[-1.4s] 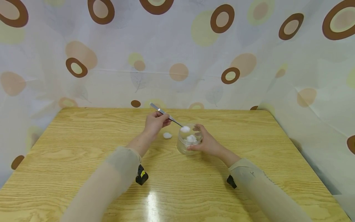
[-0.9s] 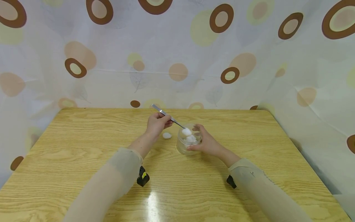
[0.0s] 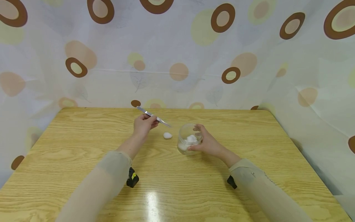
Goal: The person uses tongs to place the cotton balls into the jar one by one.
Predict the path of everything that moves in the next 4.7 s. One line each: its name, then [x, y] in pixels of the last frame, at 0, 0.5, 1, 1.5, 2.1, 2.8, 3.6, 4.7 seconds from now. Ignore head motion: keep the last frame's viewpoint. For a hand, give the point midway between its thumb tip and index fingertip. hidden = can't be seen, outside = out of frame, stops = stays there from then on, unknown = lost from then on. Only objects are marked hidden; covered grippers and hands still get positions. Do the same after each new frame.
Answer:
metal tweezers: [154, 117] [150, 120] [151, 122] [153, 123] [150, 124] [145, 116] [157, 110] [169, 114]
white cotton ball: [168, 135] [168, 135] [168, 135] [168, 136] [167, 135] [165, 125] [178, 121] [189, 127]
left hand: [160, 117] [156, 120] [157, 122] [160, 123] [157, 124] [152, 116] [163, 112] [175, 115]

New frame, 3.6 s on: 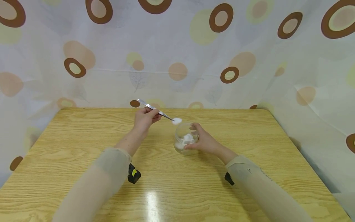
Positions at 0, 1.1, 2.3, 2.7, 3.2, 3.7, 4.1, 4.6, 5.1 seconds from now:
metal tweezers: [156, 110] [168, 114] [165, 115] [161, 116] [157, 123] [158, 126] [156, 129] [158, 135] [158, 138]
white cotton ball: [177, 121] [187, 127] hidden hidden hidden hidden hidden hidden hidden
left hand: [162, 111] [174, 115] [171, 114] [167, 116] [163, 121] [162, 122] [162, 125] [163, 132] [164, 135]

